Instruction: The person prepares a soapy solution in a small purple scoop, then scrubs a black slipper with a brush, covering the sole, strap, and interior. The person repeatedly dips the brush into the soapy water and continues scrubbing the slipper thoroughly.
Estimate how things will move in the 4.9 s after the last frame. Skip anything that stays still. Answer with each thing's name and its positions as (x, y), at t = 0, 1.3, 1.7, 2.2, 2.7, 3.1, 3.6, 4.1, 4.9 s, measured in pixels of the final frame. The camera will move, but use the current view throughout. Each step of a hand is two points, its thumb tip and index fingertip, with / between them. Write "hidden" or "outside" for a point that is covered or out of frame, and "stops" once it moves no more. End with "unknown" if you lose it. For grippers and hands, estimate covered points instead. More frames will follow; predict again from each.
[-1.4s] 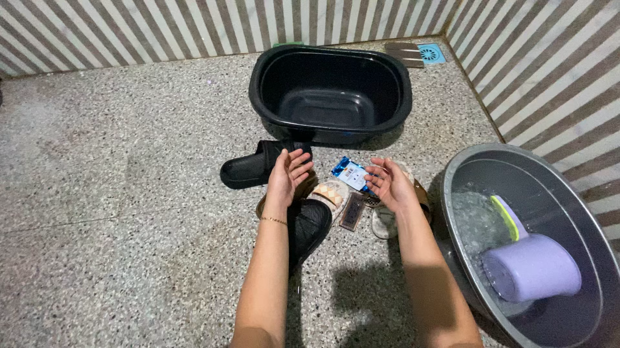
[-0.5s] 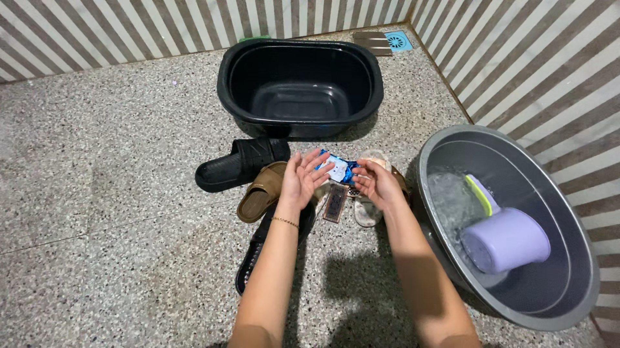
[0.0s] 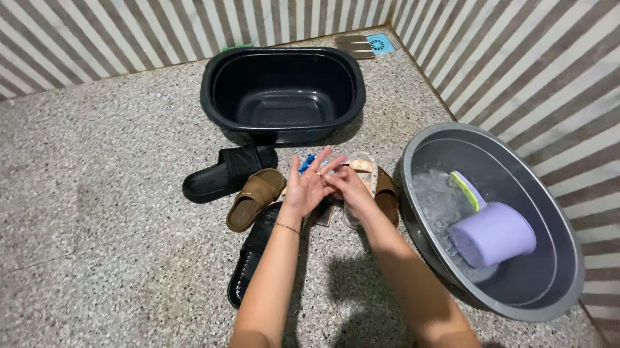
purple plastic scoop: (492, 233) (483, 234) (490, 188) (455, 186) (457, 154) (335, 150) (444, 118) (523, 244) (482, 168)
white and peach bear slipper: hidden (296, 200) (287, 213) (269, 212) (237, 213) (222, 223) stops
left hand: (293, 155)/(330, 147) (293, 206)/(288, 203) (287, 227)/(277, 214) (272, 225)/(262, 218) (250, 216)/(238, 220) (269, 159)/(273, 174) (362, 179)/(357, 193) (465, 252)/(437, 281) (590, 308)/(571, 310)
right hand: (330, 176)/(332, 170) (495, 203)/(492, 185) (517, 203)/(517, 208) (447, 210)/(453, 219) (504, 170)/(505, 191) (376, 182)/(369, 190) (453, 166)/(452, 173) (519, 236)/(520, 252) (506, 190)/(496, 199)

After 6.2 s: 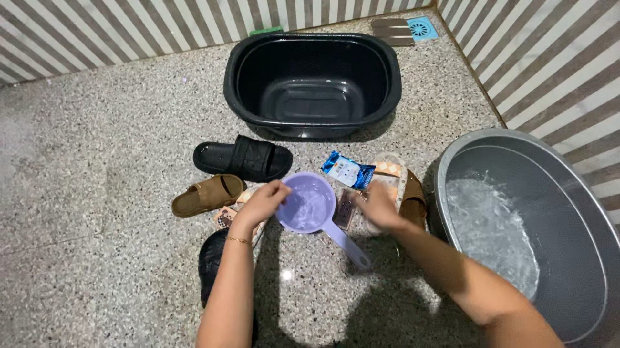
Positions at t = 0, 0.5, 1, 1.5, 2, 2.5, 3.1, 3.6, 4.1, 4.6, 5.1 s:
blue detergent sachet: (347, 170) (349, 164) (295, 202) (290, 203) (293, 210) (292, 226) (285, 234) (281, 243) (237, 209) (155, 214) (148, 225)
left hand: (289, 190)/(288, 197) (291, 197)/(290, 197) (283, 205)/(288, 202) (280, 215)/(281, 206) (285, 213)/(288, 214) (287, 212)/(289, 216) (286, 213)/(284, 222) (286, 218)/(278, 225) (228, 202)/(223, 209) (150, 225)/(147, 218) (141, 232)/(138, 233)
right hand: (352, 196)/(368, 193) (353, 165)/(358, 160) (305, 190)/(305, 179) (292, 214)/(290, 206) (294, 210)/(291, 203) (295, 210)/(292, 201) (297, 211)/(298, 207) (290, 213)/(286, 207) (290, 218)/(294, 205) (291, 223)/(287, 211) (289, 211)/(296, 209)

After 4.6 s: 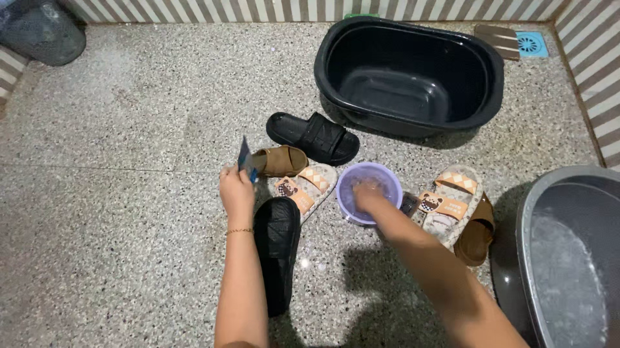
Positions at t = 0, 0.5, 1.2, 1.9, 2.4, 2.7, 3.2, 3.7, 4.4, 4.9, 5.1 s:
blue detergent sachet: (245, 159) (235, 169) (244, 170) (191, 190) (230, 185) (228, 188) (217, 185) (248, 160) (254, 161) stops
black slide slipper: (277, 253) (277, 253) (277, 253) (277, 253) (277, 253) (277, 253) (277, 253) (277, 253) (277, 253) (311, 245) (295, 255)
left hand: (241, 168)/(238, 161) (228, 174)/(223, 174) (235, 176)/(232, 170) (200, 191)/(192, 190) (244, 186)/(236, 181) (243, 188)/(238, 188) (233, 194)/(232, 198) (269, 172)/(258, 171) (322, 168)/(307, 162) (307, 194)/(281, 182) (289, 216)/(271, 200)
right hand: (354, 204)/(351, 191) (354, 191)/(361, 191) (355, 195)/(356, 194) (352, 206)/(351, 202) (360, 207)/(361, 202) (361, 203)/(358, 196) (453, 171)/(460, 159) (573, 262)/(557, 263) (577, 205)/(562, 206) (573, 176)/(563, 185) (494, 172)/(483, 169)

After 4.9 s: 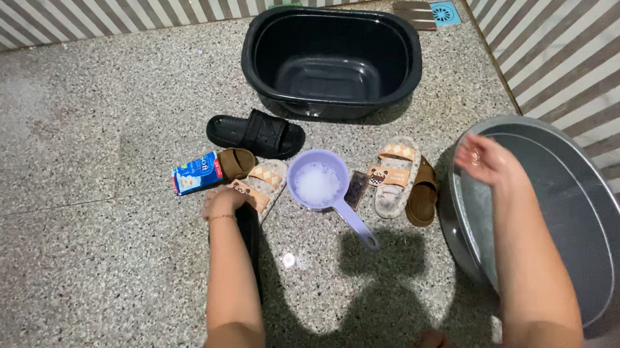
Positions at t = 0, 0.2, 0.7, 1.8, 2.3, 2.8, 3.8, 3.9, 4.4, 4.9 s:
black slide slipper: (248, 242) (243, 256) (251, 254) (406, 84) (434, 133) (434, 134) (431, 141) (430, 136) (260, 122) (239, 232)
wooden scrub brush: (356, 189) (356, 189) (356, 189) (356, 189) (356, 189) (356, 189) (356, 189) (356, 189) (357, 186) (359, 157)
left hand: (252, 196)/(224, 189) (240, 221)/(220, 210) (241, 214)/(234, 211) (339, 108)/(311, 98) (411, 155)/(393, 153) (409, 165)/(378, 162) (408, 166)/(388, 156) (406, 164)/(386, 151) (205, 139)/(184, 128) (189, 221)/(192, 214)
right hand: (470, 131)/(464, 140) (408, 140)/(400, 140) (363, 175)/(369, 182) (533, 237)/(520, 244) (481, 136)/(462, 136) (506, 167)/(493, 173) (470, 146)/(459, 154) (447, 146)/(440, 142) (358, 193)/(364, 175) (352, 173)/(364, 167)

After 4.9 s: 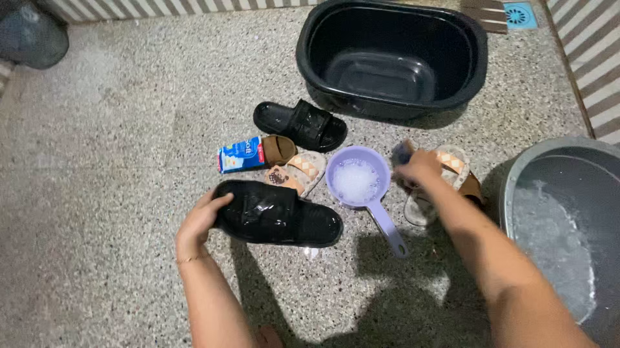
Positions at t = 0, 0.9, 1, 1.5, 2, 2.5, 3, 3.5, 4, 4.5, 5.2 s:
black slide slipper: (276, 215) (349, 216) (355, 214) (344, 223) (336, 224) (290, 184) (285, 176) (294, 166) (299, 150) (313, 145) (312, 138)
wooden scrub brush: (402, 157) (372, 135) (368, 144) (373, 152) (371, 145) (306, 178) (319, 170) (329, 146) (312, 184) (364, 128) (363, 130)
left hand: (229, 196)/(233, 189) (306, 214)/(293, 211) (317, 204)/(307, 203) (345, 237)/(320, 208) (332, 233)/(312, 228) (286, 176)/(268, 173) (277, 175)/(285, 178) (280, 168)/(291, 176) (276, 154)/(286, 160) (291, 149)/(279, 130) (299, 154)/(325, 137)
right hand: (393, 173)/(407, 168) (380, 138)/(382, 132) (379, 152)/(381, 143) (376, 164)/(376, 159) (372, 158)/(371, 155) (300, 197)/(297, 168) (314, 186)/(313, 164) (323, 162)/(323, 138) (307, 190)/(300, 173) (367, 131)/(369, 112) (363, 141)/(366, 112)

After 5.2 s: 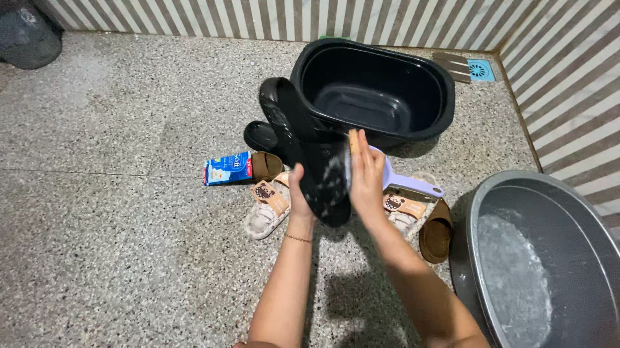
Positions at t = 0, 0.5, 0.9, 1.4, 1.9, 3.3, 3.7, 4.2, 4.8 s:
black slide slipper: (308, 153) (309, 138) (315, 140) (307, 143) (341, 172) (310, 144) (313, 142) (323, 153) (330, 155)
wooden scrub brush: (354, 150) (332, 165) (332, 181) (329, 193) (366, 136) (328, 195) (333, 193) (355, 159) (337, 192)
left hand: (296, 166)/(320, 153) (312, 158)/(296, 135) (308, 155)/(303, 129) (299, 152)/(319, 148) (311, 160)/(338, 157) (304, 154)/(298, 124) (307, 156)/(297, 123) (309, 157)/(327, 149) (298, 153)/(334, 142)
right hand: (354, 157)/(358, 133) (323, 189)/(324, 167) (324, 204)/(325, 180) (324, 203)/(324, 183) (353, 159)/(358, 138) (327, 213)/(331, 187) (327, 208)/(333, 182) (348, 177)/(352, 160) (329, 212)/(324, 192)

